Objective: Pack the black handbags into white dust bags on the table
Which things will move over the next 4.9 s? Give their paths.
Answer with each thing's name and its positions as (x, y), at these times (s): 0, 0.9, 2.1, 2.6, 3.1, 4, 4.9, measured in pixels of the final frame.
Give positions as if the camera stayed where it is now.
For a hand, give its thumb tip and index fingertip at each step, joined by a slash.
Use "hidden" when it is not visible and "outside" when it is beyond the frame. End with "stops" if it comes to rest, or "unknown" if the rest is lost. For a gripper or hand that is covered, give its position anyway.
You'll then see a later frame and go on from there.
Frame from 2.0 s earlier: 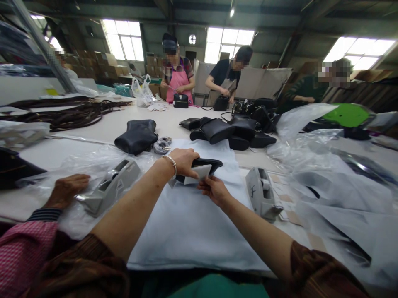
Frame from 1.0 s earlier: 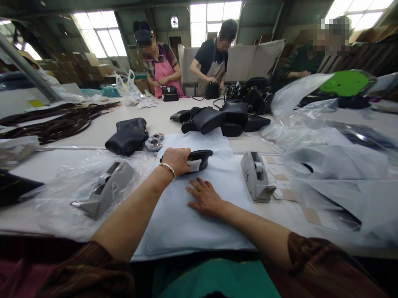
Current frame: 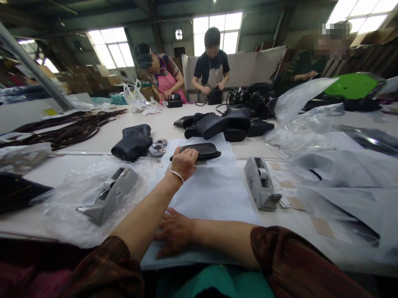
black leather handbag: (199, 153) (197, 166) stops
left hand: (194, 166)/(200, 154) (197, 184)/(203, 174) (175, 182)/(173, 173) unknown
right hand: (157, 259)/(148, 236) (160, 260)/(148, 242) (189, 169)/(188, 158) (190, 171)/(188, 160) (189, 171)/(187, 160) (203, 144)/(200, 145) (201, 145)/(201, 146)

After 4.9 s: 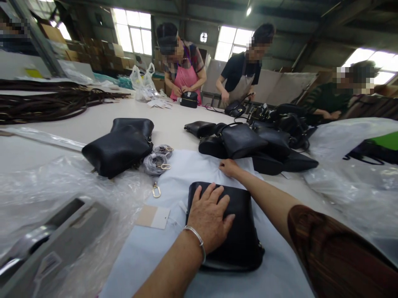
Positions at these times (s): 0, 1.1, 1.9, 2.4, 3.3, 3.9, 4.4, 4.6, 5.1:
white dust bag sheet: (211, 232) (212, 233) (203, 232) (211, 231) (213, 235) (204, 235) (212, 232) stops
right hand: (221, 167)/(219, 167) (207, 165)/(206, 167) (184, 162)/(182, 158) (211, 166)/(210, 167) (210, 164)/(209, 164) (173, 175)/(165, 170) (214, 165)/(213, 166) stops

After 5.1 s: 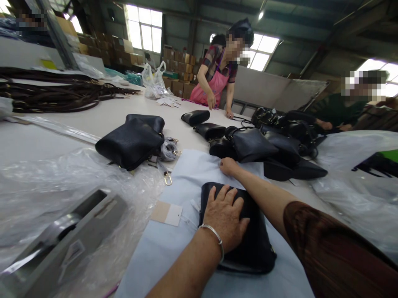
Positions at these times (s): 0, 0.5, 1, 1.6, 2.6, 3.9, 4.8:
black leather handbag: (236, 227) (236, 227) (236, 226) (236, 226) (236, 226) (234, 239) (237, 224)
white dust bag sheet: (221, 232) (220, 232) (219, 231) (220, 230) (221, 230) (226, 271) (224, 236)
left hand: (250, 220)/(245, 200) (250, 220)/(244, 200) (250, 219)/(244, 200) (250, 219)/(245, 200) (250, 219)/(244, 200) (242, 213)/(242, 205) (247, 217)/(246, 200)
right hand: (221, 166)/(221, 167) (224, 164)/(223, 166) (229, 171)/(228, 172) (228, 166)/(226, 161) (224, 163)/(222, 164) (247, 220)/(246, 227) (235, 157)/(235, 147)

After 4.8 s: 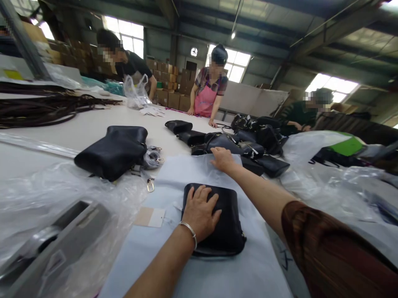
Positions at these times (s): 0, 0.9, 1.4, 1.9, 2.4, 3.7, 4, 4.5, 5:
black leather handbag: (213, 219) (216, 215) (214, 215) (213, 224) (214, 225) (214, 238) stops
white dust bag sheet: (204, 232) (210, 254) (212, 257) (213, 266) (215, 273) (205, 293) (206, 296) (207, 294) (214, 283)
left hand: (220, 211)/(219, 197) (225, 209)/(219, 187) (233, 207)/(220, 188) (233, 214)/(220, 193) (223, 211)/(220, 197) (161, 235)/(158, 239) (161, 239)/(157, 244) (221, 217)/(210, 204) (230, 228)/(228, 202)
right hand: (212, 161)/(211, 152) (218, 169)/(216, 164) (226, 168)/(226, 169) (230, 166)/(229, 166) (236, 193)/(232, 194) (237, 247)/(227, 241) (238, 251)/(226, 244) (237, 251)/(220, 242) (245, 197)/(240, 188)

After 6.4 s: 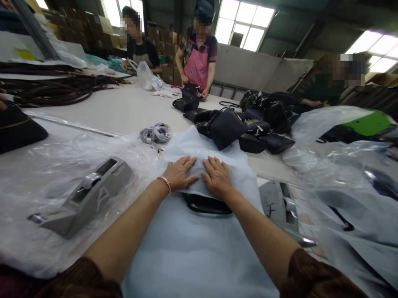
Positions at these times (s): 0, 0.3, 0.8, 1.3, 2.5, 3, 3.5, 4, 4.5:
white dust bag sheet: (202, 215) (199, 219) (207, 221) (210, 224) (212, 231) (213, 231) (212, 211) (208, 208) (203, 190)
left hand: (197, 176)/(195, 159) (168, 176)/(166, 168) (215, 178)/(216, 165) (213, 199)/(214, 170) unknown
right hand: (203, 173)/(204, 161) (202, 174)/(203, 161) (202, 177)/(202, 161) (216, 194)/(217, 174) outside (236, 289)/(230, 296) (229, 208)/(226, 205) (221, 204)/(214, 198) (213, 168)/(215, 171)

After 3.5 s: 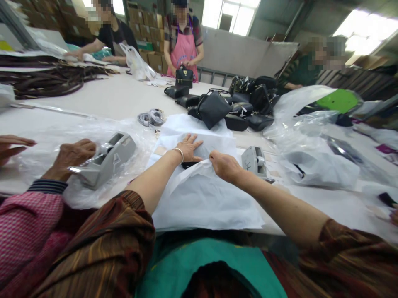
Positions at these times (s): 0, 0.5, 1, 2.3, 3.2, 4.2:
white dust bag sheet: (200, 168) (198, 166) (194, 156) (190, 153) (203, 152) (200, 156)
left hand: (202, 161)/(202, 141) (200, 159)/(201, 141) (190, 149)/(194, 144) (153, 136)/(151, 139) (207, 140)/(205, 133) (204, 138)/(197, 138)
right hand: (211, 159)/(210, 160) (206, 159)/(200, 156) (201, 139)/(203, 142) (205, 135)/(206, 139) (233, 144)/(239, 139) (232, 153)/(232, 152)

